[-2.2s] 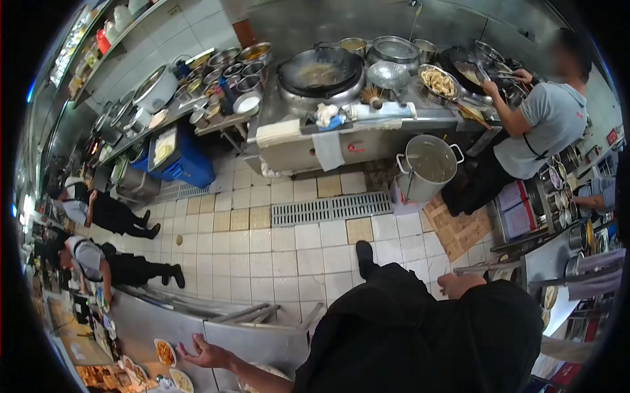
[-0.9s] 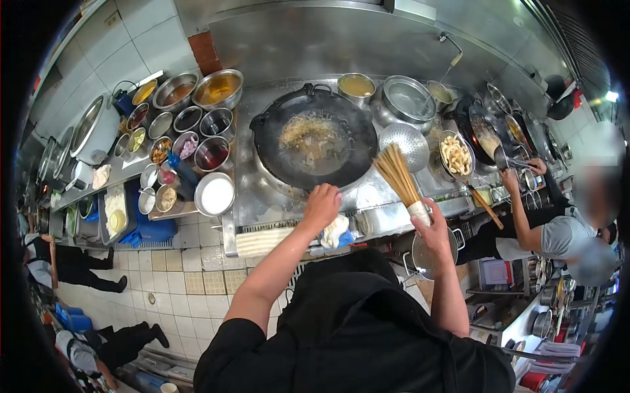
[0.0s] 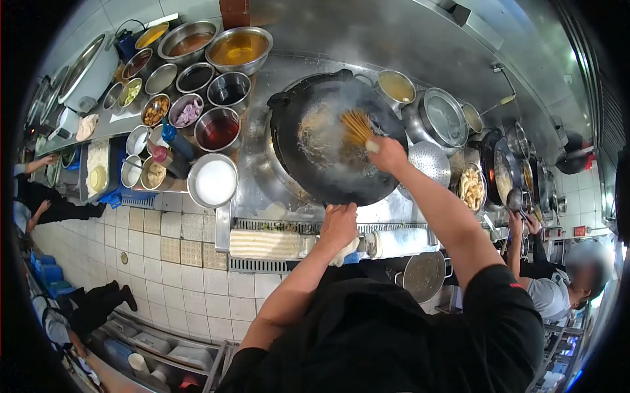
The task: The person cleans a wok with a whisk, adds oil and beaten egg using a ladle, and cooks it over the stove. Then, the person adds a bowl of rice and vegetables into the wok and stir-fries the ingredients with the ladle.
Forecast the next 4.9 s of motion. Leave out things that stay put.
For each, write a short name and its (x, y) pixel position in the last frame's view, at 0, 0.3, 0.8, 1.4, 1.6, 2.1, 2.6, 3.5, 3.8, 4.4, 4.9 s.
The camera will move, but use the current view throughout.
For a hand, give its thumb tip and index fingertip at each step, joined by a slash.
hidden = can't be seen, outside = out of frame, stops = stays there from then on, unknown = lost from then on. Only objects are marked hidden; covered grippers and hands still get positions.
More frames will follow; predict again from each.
bamboo wok whisk: (360, 132) (335, 160) (322, 160) (338, 121) (335, 144) (367, 126) (349, 117) (407, 152) (460, 156) (433, 48) (454, 72)
black wok: (340, 140) (343, 141) (343, 141) (343, 139) (344, 140) (339, 142) (339, 141) (347, 142) (347, 142) (350, 139) (353, 140)
left hand: (356, 216)/(354, 215) (357, 215)/(356, 214) (359, 216)/(357, 213) (359, 215)/(357, 213) (359, 216)/(357, 215) (356, 214)/(354, 216) (353, 215)/(351, 216) (336, 224)/(332, 212) (312, 223)/(305, 219) (331, 212)/(338, 221) (318, 206)/(321, 213)
right hand: (373, 153)/(372, 140) (352, 176)/(351, 160) (344, 175)/(339, 159) (347, 143)/(348, 138) (346, 164)/(346, 155) (377, 148)/(376, 139) (351, 140)/(352, 133) (398, 172)/(394, 156) (438, 168)/(439, 154) (388, 76)/(397, 63) (394, 90)/(400, 82)

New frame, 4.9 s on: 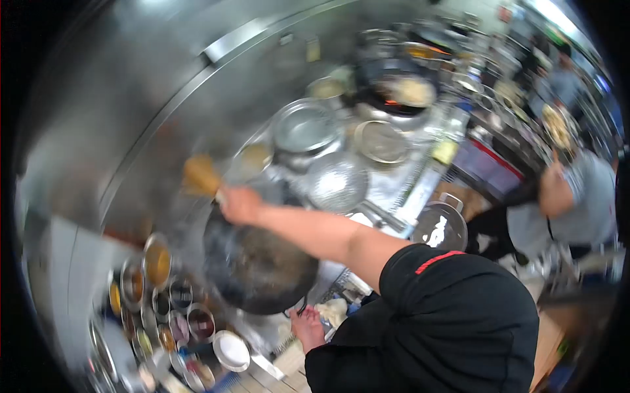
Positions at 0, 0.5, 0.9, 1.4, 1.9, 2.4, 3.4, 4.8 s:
bamboo wok whisk: (204, 179) (348, 263) (354, 249) (336, 216) (302, 221) (296, 221) (299, 252) (260, 207)
black wok: (261, 250) (257, 242) (256, 243) (270, 257) (271, 251) (272, 231) (260, 251) (257, 255)
left hand: (291, 310)/(300, 309) (275, 293)/(276, 290) (269, 308)/(272, 303) (286, 320)/(288, 313) (275, 316)/(288, 316) (264, 295)/(281, 295) (257, 316)/(268, 315) (312, 294)/(311, 296)
right hand: (226, 207)/(224, 192) (366, 285)/(362, 264) (373, 273)/(366, 250) (364, 230)/(357, 210) (328, 231)/(321, 214) (319, 232)/(313, 214) (335, 267)/(329, 241) (280, 190)/(267, 186)

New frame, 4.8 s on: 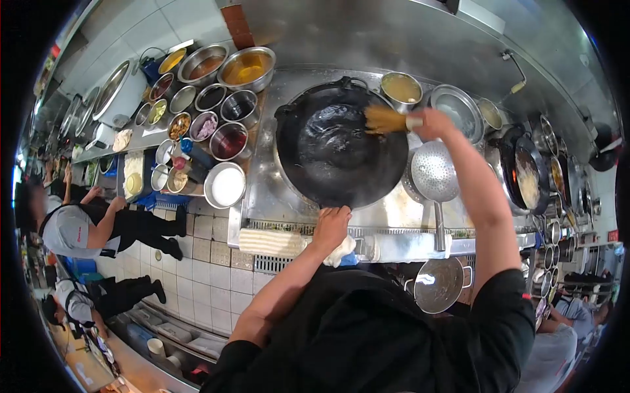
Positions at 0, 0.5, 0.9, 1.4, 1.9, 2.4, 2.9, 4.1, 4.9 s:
bamboo wok whisk: (390, 121) (361, 148) (418, 152) (412, 232) (400, 216) (405, 219) stops
left hand: (351, 216)/(347, 215) (359, 219)/(357, 214) (331, 231)/(327, 213) (243, 256)/(238, 242) (272, 246)/(272, 234) (272, 251)/(271, 238) (323, 271)/(327, 257) (360, 294)/(371, 281) (388, 343)/(399, 331)
right hand: (416, 129)/(409, 115) (391, 157)/(384, 142) (431, 189)/(437, 173) (413, 265)/(424, 256) (405, 245)/(411, 231) (405, 294)/(416, 291) (352, 340)/(347, 344) (545, 389)/(546, 386) unknown

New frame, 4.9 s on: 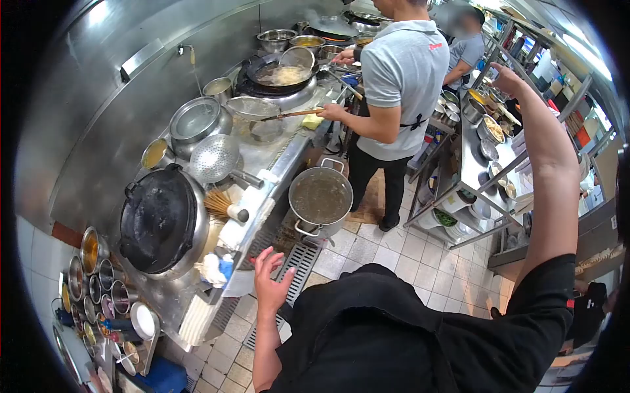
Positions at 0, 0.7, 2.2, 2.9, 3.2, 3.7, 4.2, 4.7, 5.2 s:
left hand: (294, 272)/(283, 257) (292, 253)/(283, 242) (257, 295)/(253, 285) (259, 311)/(254, 309) (256, 311)/(254, 315) (254, 318)/(253, 322) (247, 318)/(247, 323) (265, 334)/(262, 336) (267, 313)/(264, 313)
right hand: (490, 84)/(490, 66) (406, 260)/(408, 266) (382, 297)/(385, 295) (366, 286)/(372, 283) (371, 292)/(374, 292) (378, 274)/(380, 274) (383, 103)/(384, 99) (354, 56)/(356, 43) (483, 108)/(491, 110)

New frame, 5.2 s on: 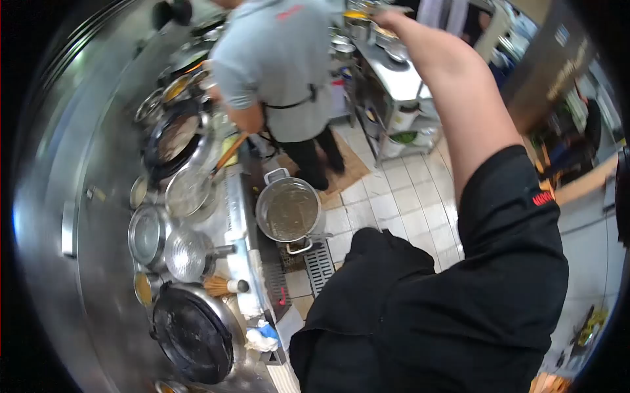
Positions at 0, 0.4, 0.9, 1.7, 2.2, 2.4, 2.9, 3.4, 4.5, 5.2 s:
long steel ladle: (164, 44) (164, 44) (353, 24) (330, 157) (222, 294) (176, 292) (151, 221) (148, 250) (157, 315) (149, 238)
left hand: (327, 331)/(326, 333) (343, 277)/(341, 279) (386, 294)/(384, 296) (329, 235)/(355, 222) (266, 299)/(267, 298) (217, 295)/(218, 303) (226, 344)/(223, 346) (228, 344)/(228, 342) stops
right hand: (367, 25)/(376, 21) (360, 7)/(369, 7) (334, 20)/(345, 15) (332, 168)/(339, 166) (251, 291)/(251, 294) (227, 307)/(224, 303) (169, 228)/(160, 221) (152, 251)/(153, 251) (196, 318)/(175, 310) (160, 244)/(162, 244)

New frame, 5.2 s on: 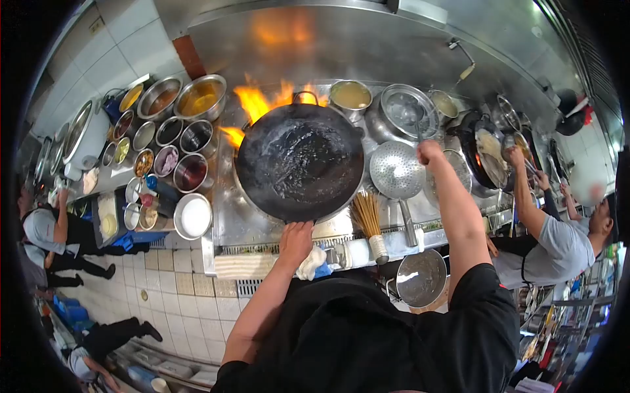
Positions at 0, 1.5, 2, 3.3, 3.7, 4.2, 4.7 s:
bamboo wok whisk: (370, 225) (370, 225) (369, 221) (301, 150) (306, 143) (287, 199) (282, 196)
long steel ladle: (419, 126) (407, 187) (392, 202) stops
right hand: (420, 147)/(419, 148) (406, 237)/(414, 223) (378, 245)/(388, 229) (319, 168)/(316, 159) (323, 162)/(320, 152) (311, 209)/(306, 197) (307, 206)/(299, 192)

